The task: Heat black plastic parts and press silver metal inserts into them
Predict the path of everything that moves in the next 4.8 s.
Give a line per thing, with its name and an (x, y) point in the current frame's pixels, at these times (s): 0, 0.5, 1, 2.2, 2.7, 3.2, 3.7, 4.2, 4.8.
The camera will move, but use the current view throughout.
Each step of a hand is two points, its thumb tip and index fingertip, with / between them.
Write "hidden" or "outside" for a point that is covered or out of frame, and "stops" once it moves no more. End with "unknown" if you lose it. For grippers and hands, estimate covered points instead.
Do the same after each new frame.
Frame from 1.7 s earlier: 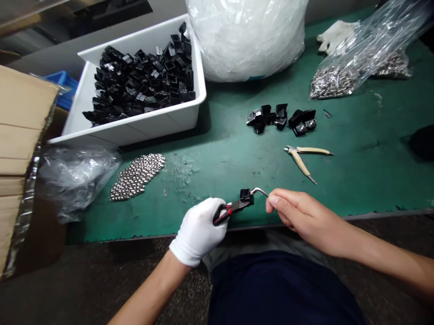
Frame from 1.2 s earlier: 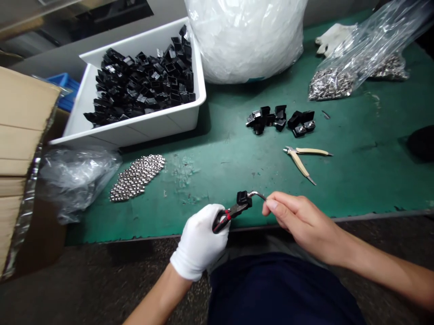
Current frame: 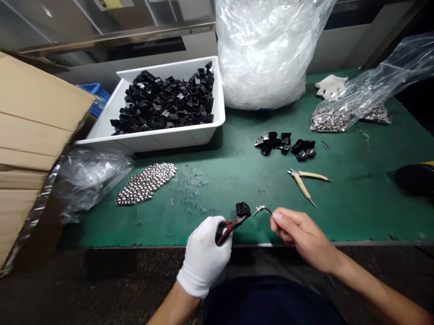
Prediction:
red and black handled pliers: (229, 227) (206, 216) (167, 238) hidden (132, 160) (152, 153) (245, 152) (257, 135) (257, 152)
black plastic part: (243, 210) (218, 199) (172, 221) hidden (133, 130) hidden hidden hidden hidden
bent metal hex key: (267, 209) (253, 183) (152, 191) (160, 204) (201, 200) (246, 196) (294, 191) stops
left hand: (225, 229)/(226, 228) (203, 219)/(205, 218) (167, 238)/(166, 233) unknown
right hand: (274, 212)/(276, 232) (262, 188)/(254, 201) (156, 193)/(161, 202) (151, 206)/(166, 213) unknown

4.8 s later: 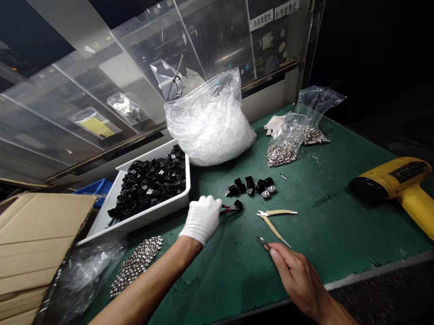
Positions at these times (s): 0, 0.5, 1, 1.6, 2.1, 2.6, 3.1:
red and black handled pliers: (226, 209) (226, 222) (236, 293) (236, 295) (240, 293) (240, 293) (233, 295)
black plastic part: (238, 206) (238, 209) (254, 265) (250, 258) (253, 255) (254, 259) (248, 264)
bent metal hex key: (264, 242) (265, 229) (251, 250) (247, 246) (257, 241) (255, 243) (251, 247)
left hand: (211, 209)/(216, 210) (216, 234)/(219, 232) (237, 312)/(239, 318) (237, 319)/(244, 314) (236, 316)/(244, 306) (237, 312)/(242, 309) (233, 303)/(232, 317)
right hand: (274, 253)/(264, 249) (268, 241)/(264, 235) (251, 278)/(244, 261) (243, 270)/(244, 259) (243, 269)/(252, 257) (241, 277)/(251, 261) (236, 282)/(245, 267)

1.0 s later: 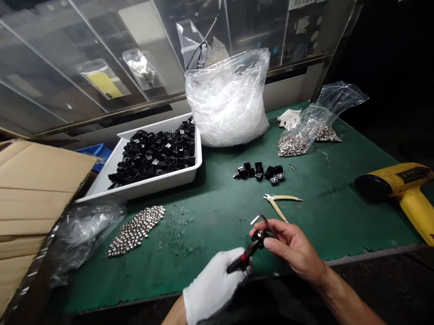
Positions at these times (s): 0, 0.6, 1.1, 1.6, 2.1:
left hand: (244, 272)/(246, 277) (242, 279)/(248, 276) (239, 278)/(247, 271) (240, 275)/(245, 273) (237, 267)/(236, 278)
right hand: (265, 242)/(256, 229) (254, 237)/(252, 230) (253, 237)/(258, 230) (250, 244)/(258, 233) (246, 247)/(253, 237)

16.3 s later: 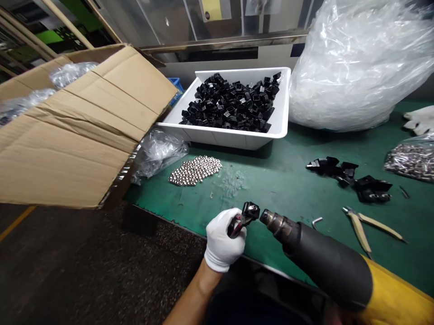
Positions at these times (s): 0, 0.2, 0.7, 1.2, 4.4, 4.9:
yellow and black heat gun: hidden (358, 277) (362, 278) (362, 278) hidden (375, 279)

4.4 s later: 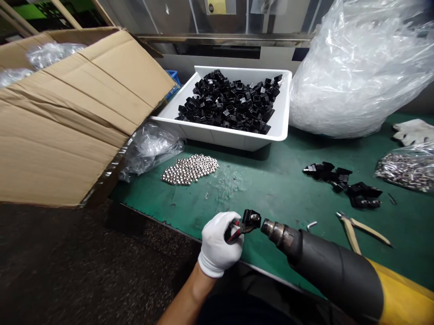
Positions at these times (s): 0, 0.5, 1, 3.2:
red and black handled pliers: (237, 232) (238, 232) (238, 232) (226, 231)
black plastic part: (252, 219) (252, 219) (253, 219) (243, 224)
yellow and black heat gun: hidden (369, 285) hidden (355, 271)

